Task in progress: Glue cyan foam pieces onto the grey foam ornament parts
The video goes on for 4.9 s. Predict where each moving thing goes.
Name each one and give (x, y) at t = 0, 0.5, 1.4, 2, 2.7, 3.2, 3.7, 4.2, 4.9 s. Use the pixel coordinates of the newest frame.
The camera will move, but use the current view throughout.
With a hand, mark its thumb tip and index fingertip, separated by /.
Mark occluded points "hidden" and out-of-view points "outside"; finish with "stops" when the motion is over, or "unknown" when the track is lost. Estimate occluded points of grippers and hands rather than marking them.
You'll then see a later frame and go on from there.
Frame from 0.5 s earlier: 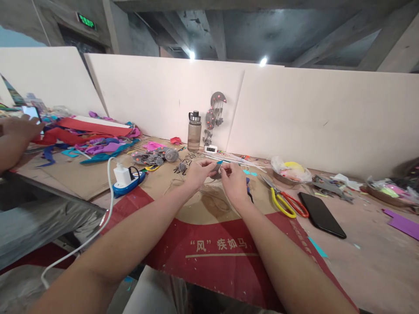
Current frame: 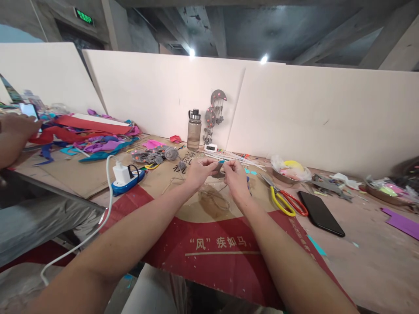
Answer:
grey crescent ornament with cyan tip and trailing yarn: (219, 169) (221, 171) (220, 172) (221, 176) (221, 178) (221, 176) (218, 176) (213, 165) (194, 143)
left hand: (222, 163)/(219, 165) (223, 164)/(221, 165) (222, 163)/(217, 166) (221, 166)/(218, 168) (220, 167)/(218, 166) (223, 165)/(220, 165) (224, 167)/(221, 166) (214, 158)/(211, 157) (193, 138)/(187, 141)

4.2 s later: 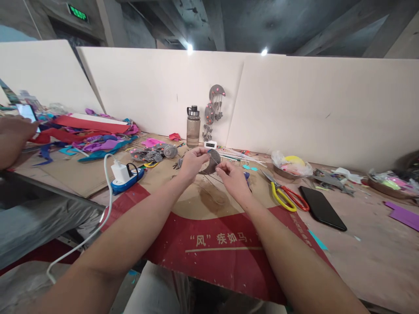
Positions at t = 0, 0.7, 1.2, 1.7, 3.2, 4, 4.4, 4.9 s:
grey crescent ornament with cyan tip and trailing yarn: (212, 161) (193, 140) (193, 147) (207, 161) (215, 166) (217, 165) (218, 166) (220, 170)
left hand: (213, 155)/(210, 153) (192, 134)/(186, 138) (194, 149)/(194, 144) (208, 162)/(208, 162) (221, 166)/(216, 164) (223, 169)/(216, 162) (222, 165)/(216, 161) (226, 166)/(219, 167)
right hand: (217, 168)/(217, 171) (205, 182)/(204, 188) (242, 148)/(235, 156) (255, 157)/(253, 161) (223, 162)/(225, 160) (222, 164)/(227, 167) stops

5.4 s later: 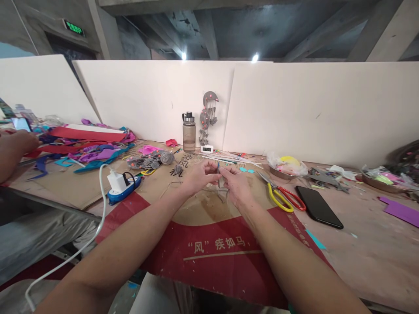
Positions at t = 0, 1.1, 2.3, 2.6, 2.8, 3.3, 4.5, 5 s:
left hand: (224, 176)/(216, 169) (218, 167)/(213, 168) (216, 164)/(210, 167) (218, 166)/(212, 168) (219, 167)/(212, 168) (220, 167)/(216, 169) (221, 173)/(216, 168) (218, 168)/(217, 167)
right hand: (219, 167)/(221, 172) (219, 168)/(214, 170) (219, 169)/(221, 166) (221, 166)/(219, 167) (222, 166)/(220, 169) (222, 166)/(222, 171) (220, 168)/(219, 170) (220, 168)/(215, 166)

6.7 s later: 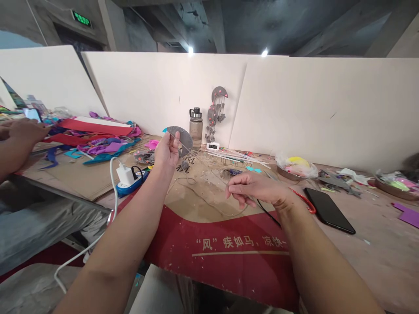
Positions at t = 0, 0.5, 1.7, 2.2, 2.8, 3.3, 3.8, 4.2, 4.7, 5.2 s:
grey crescent ornament with cyan tip and trailing yarn: (181, 140) (218, 162) (208, 161) (206, 158) stops
blue hot glue gun: (234, 174) hidden (243, 172) (232, 141) (224, 150) (224, 149) (226, 147) (230, 154) (237, 157) (237, 157)
left hand: (168, 133)/(167, 135) (216, 149)/(212, 155) (206, 149)/(203, 152) (207, 149)/(203, 152) (208, 151)/(204, 153) (209, 150)/(205, 154) (210, 151)/(206, 153) (205, 149)/(202, 152) (208, 152)/(205, 153) (209, 151)/(206, 153)
right hand: (227, 190)/(227, 201) (227, 165)/(225, 164) (244, 180)/(244, 180) (228, 159)/(227, 157) (222, 167)/(222, 167) (222, 168)/(222, 169) (225, 167)/(226, 168) (230, 165)/(233, 169) (206, 161)/(213, 158) (214, 154)/(213, 156)

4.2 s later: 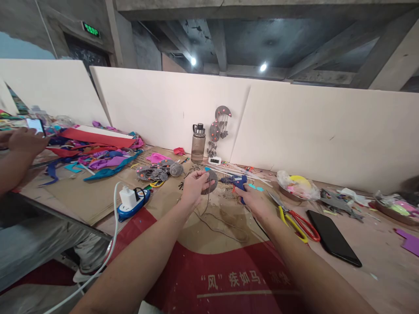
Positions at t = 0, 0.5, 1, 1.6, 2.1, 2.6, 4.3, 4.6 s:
grey crescent ornament with cyan tip and trailing yarn: (211, 181) (212, 177) (212, 179) (215, 181) (217, 181) (218, 182) (217, 186) (218, 189)
blue hot glue gun: (236, 182) (247, 199) stops
left hand: (210, 172)/(207, 174) (213, 175)/(209, 175) (215, 175)/(211, 176) (217, 176)/(215, 178) (220, 178)/(217, 179) stops
right hand: (234, 187)/(237, 191) (211, 185)/(217, 180) (220, 178)/(218, 179) (222, 175)/(221, 177) stops

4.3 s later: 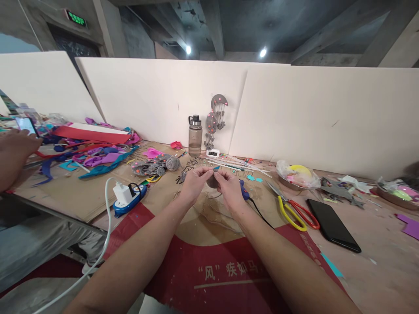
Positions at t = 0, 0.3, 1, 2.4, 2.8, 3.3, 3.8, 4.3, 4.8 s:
grey crescent ornament with cyan tip and trailing yarn: (213, 179) (214, 181) (202, 173) (205, 175) (203, 173) (202, 172) (206, 174) (217, 181) (219, 180)
blue hot glue gun: (244, 189) (244, 189) (234, 187) (223, 175) (222, 175) (224, 174) (238, 179) (252, 196) (252, 196)
left hand: (215, 170)/(215, 172) (216, 172)/(215, 174) (199, 159)/(200, 163) (208, 163)/(204, 167) (208, 164)/(203, 167) (205, 163)/(204, 167) (206, 163)/(204, 167) (222, 174)/(218, 175) (224, 175)/(220, 177)

